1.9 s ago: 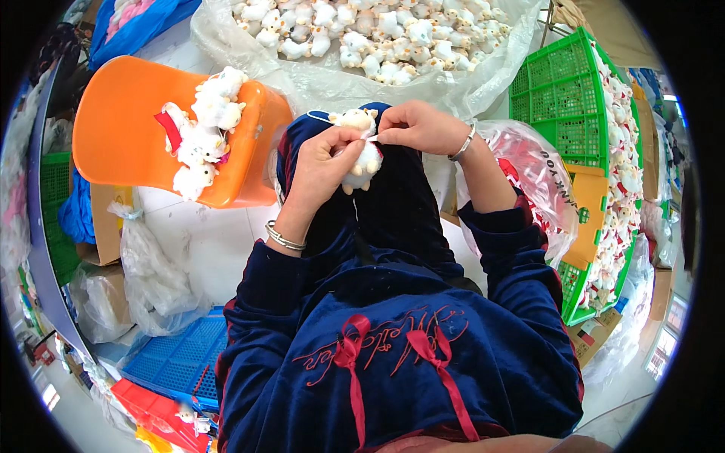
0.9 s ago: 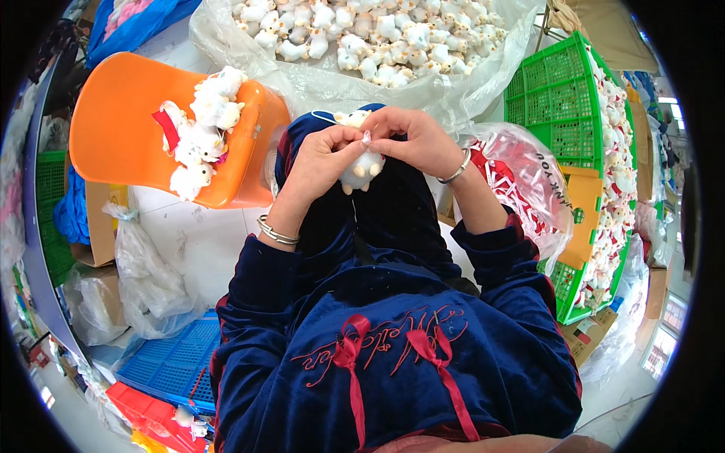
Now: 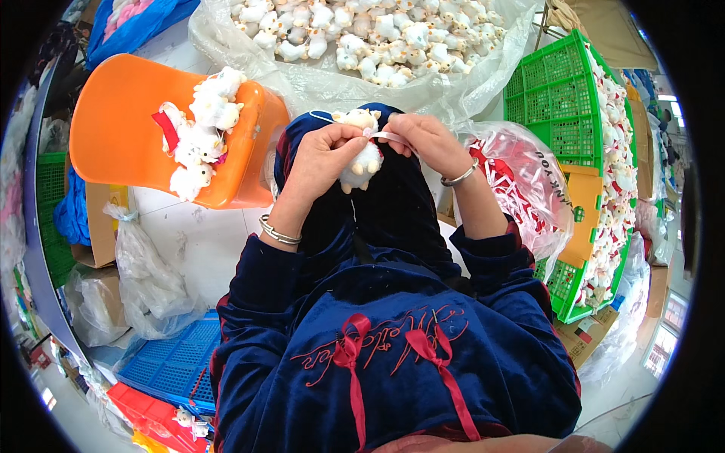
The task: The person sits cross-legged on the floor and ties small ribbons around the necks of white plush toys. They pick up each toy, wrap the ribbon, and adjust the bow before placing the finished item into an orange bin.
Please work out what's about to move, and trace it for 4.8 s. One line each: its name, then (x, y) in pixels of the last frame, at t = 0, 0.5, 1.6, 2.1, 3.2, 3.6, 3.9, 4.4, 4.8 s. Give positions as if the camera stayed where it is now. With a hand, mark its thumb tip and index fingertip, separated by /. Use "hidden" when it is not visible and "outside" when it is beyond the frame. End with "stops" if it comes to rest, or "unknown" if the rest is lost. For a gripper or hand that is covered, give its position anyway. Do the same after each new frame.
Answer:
thin pale satin ribbon: (376, 135) (369, 135) hidden hidden (360, 139) (361, 143) (362, 144) stops
right hand: (388, 130)/(381, 142) (371, 145)/(369, 133) (366, 130)/(372, 132) (367, 145)/(365, 140) (363, 142)/(368, 137) (367, 147)/(367, 139) stops

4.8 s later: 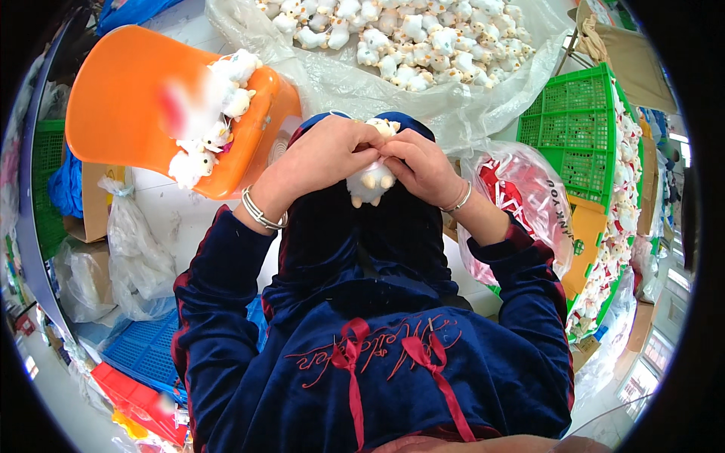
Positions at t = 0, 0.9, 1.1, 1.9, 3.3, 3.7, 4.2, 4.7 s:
left hand: (378, 152)/(380, 147) (374, 165)/(372, 159) stops

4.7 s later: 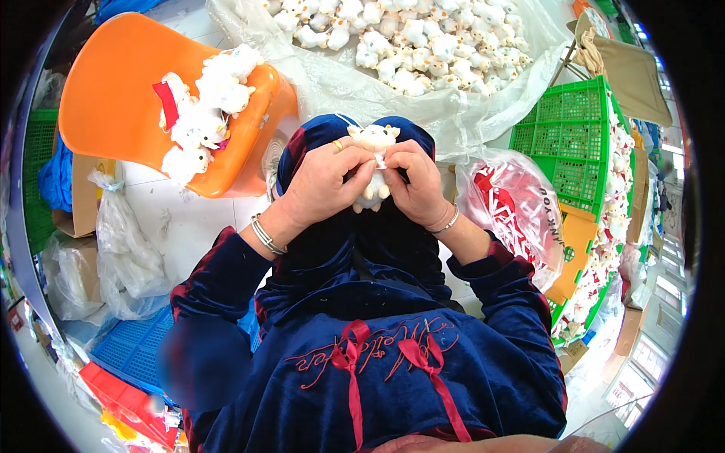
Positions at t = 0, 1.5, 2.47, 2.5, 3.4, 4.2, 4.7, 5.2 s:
left hand: (371, 167)/(371, 162) (370, 164)/(366, 157) (372, 148)/(363, 153) (370, 147)/(361, 153) (359, 149)/(347, 135) (374, 144)/(360, 151) (377, 148)/(364, 154) (361, 154)/(362, 167)
right hand: (382, 168)/(390, 164) (390, 168)/(393, 159) (397, 153)/(394, 159) (399, 151)/(396, 157) (417, 151)/(412, 143) (390, 157)/(389, 155) (390, 149)/(390, 156) (392, 148)/(388, 163)

